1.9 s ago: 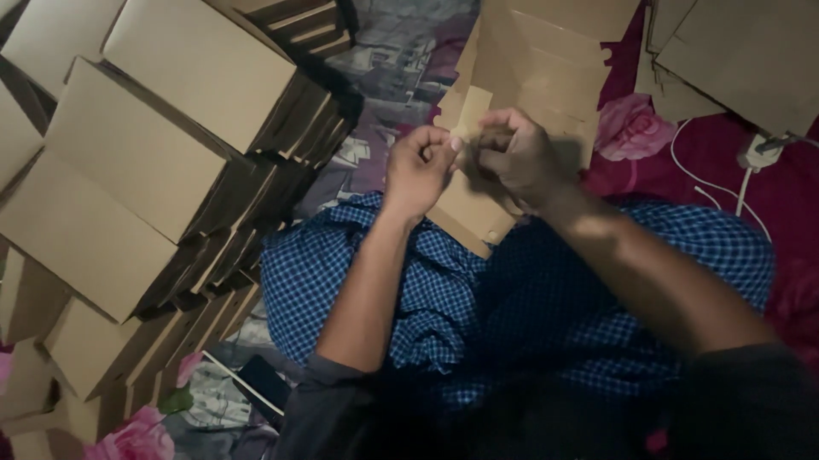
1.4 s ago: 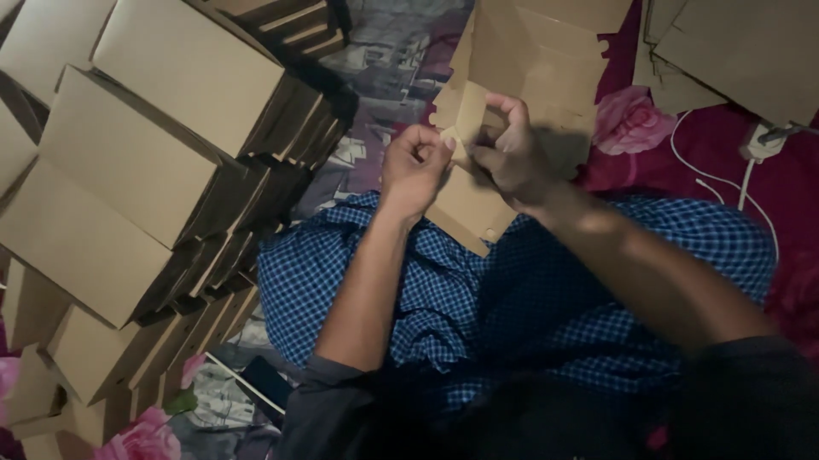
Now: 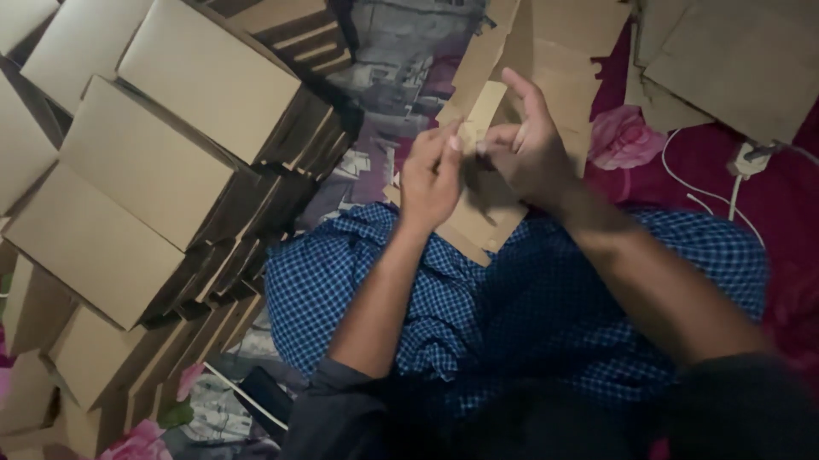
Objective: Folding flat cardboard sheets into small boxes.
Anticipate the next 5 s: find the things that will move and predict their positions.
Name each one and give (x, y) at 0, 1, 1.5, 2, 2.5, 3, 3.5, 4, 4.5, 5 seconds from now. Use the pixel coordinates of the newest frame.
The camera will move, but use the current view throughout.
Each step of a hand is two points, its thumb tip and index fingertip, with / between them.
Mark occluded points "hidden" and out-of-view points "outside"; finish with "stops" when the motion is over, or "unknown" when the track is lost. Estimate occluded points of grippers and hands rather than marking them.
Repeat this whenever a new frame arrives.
brown cardboard box blank: (505, 109) (442, 99) (511, 96) (509, 91) (470, 109) (472, 97) (458, 109) (460, 119) (443, 113) (461, 114)
left hand: (454, 141)/(460, 122) (409, 119)/(397, 94) (448, 157)/(485, 121) (467, 153)/(461, 109) (472, 133)/(464, 132) (457, 131)/(449, 140) (485, 141)/(479, 135) (497, 143)/(484, 123) (474, 131)/(457, 118) (483, 151)/(474, 131)
right hand: (482, 142)/(504, 74) (454, 211)/(445, 177) (558, 91)/(552, 92) (546, 107)/(552, 76) (524, 117)/(544, 105) (501, 139)/(516, 99) (499, 132)/(533, 98) (506, 123)/(554, 98) (518, 116)/(532, 96) (493, 159)/(504, 141)

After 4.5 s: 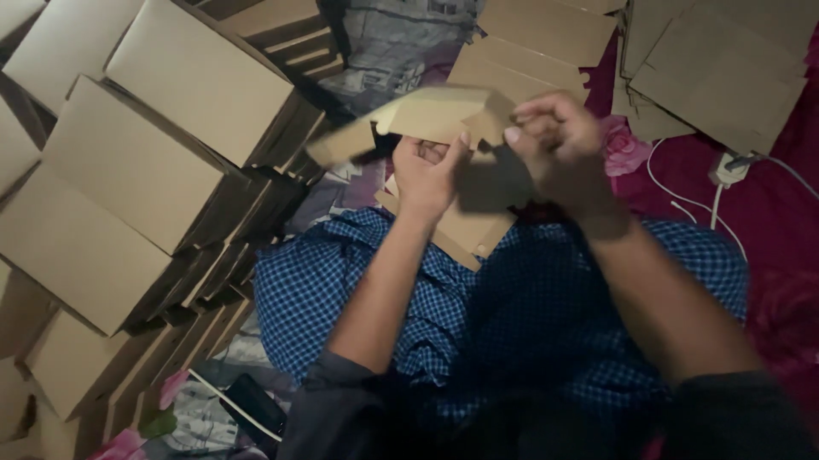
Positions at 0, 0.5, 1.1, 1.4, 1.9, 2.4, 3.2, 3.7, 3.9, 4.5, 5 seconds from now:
brown cardboard box blank: (435, 118) (452, 119) (458, 111) (453, 113) (457, 119) (471, 112) (495, 126) (464, 123) stops
left hand: (465, 136)/(448, 123) (474, 156)/(465, 136) (464, 150)/(461, 131) (466, 156)/(463, 142) (469, 156)/(469, 143) (457, 138)/(461, 113) (457, 158)/(463, 126) (468, 140)/(467, 129) (468, 136)/(466, 131) (479, 140)/(474, 128) (457, 139)/(439, 126)
right hand: (509, 122)/(522, 102) (484, 164)/(495, 147) (489, 139)/(505, 141) (496, 142)/(503, 139) (486, 145)/(497, 134) (484, 173)/(478, 147) (510, 126)/(506, 124) (480, 140)/(474, 132) (479, 140)/(473, 134) (484, 132)/(508, 125) (473, 134)/(501, 124)

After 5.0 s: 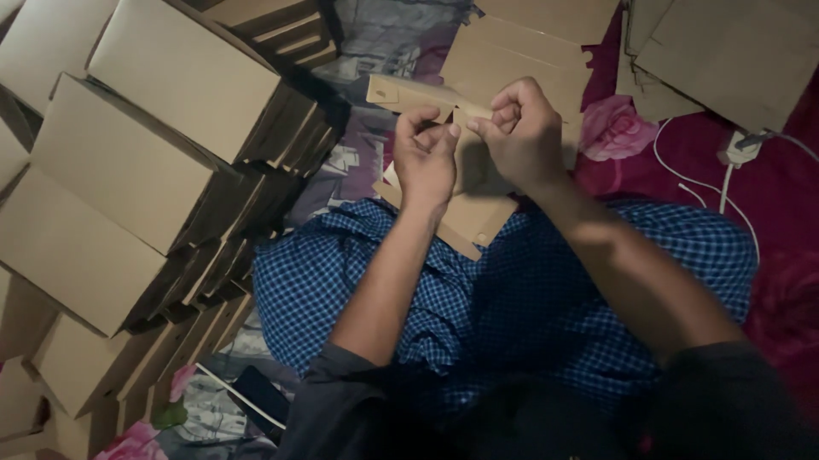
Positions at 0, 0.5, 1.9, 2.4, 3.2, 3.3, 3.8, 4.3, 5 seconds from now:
brown cardboard box blank: (461, 112) (464, 114) (459, 114) (432, 109) (434, 92) (440, 98) (565, 111) (505, 147) (438, 129)
left hand: (454, 127)/(434, 114) (453, 123)/(426, 116) (449, 119)/(427, 114) (424, 112)/(403, 106) (447, 121)/(425, 111) (451, 126)/(432, 114) (518, 204)/(519, 219) (432, 169)/(440, 163) (414, 116)/(412, 107)
right hand: (470, 122)/(498, 111) (470, 125)/(503, 107) (473, 131)/(482, 113) (465, 147)/(471, 133) (474, 143)/(472, 145) (464, 137)/(471, 139) (616, 30)/(568, 54) (549, 84)/(531, 83) (463, 130)/(467, 111)

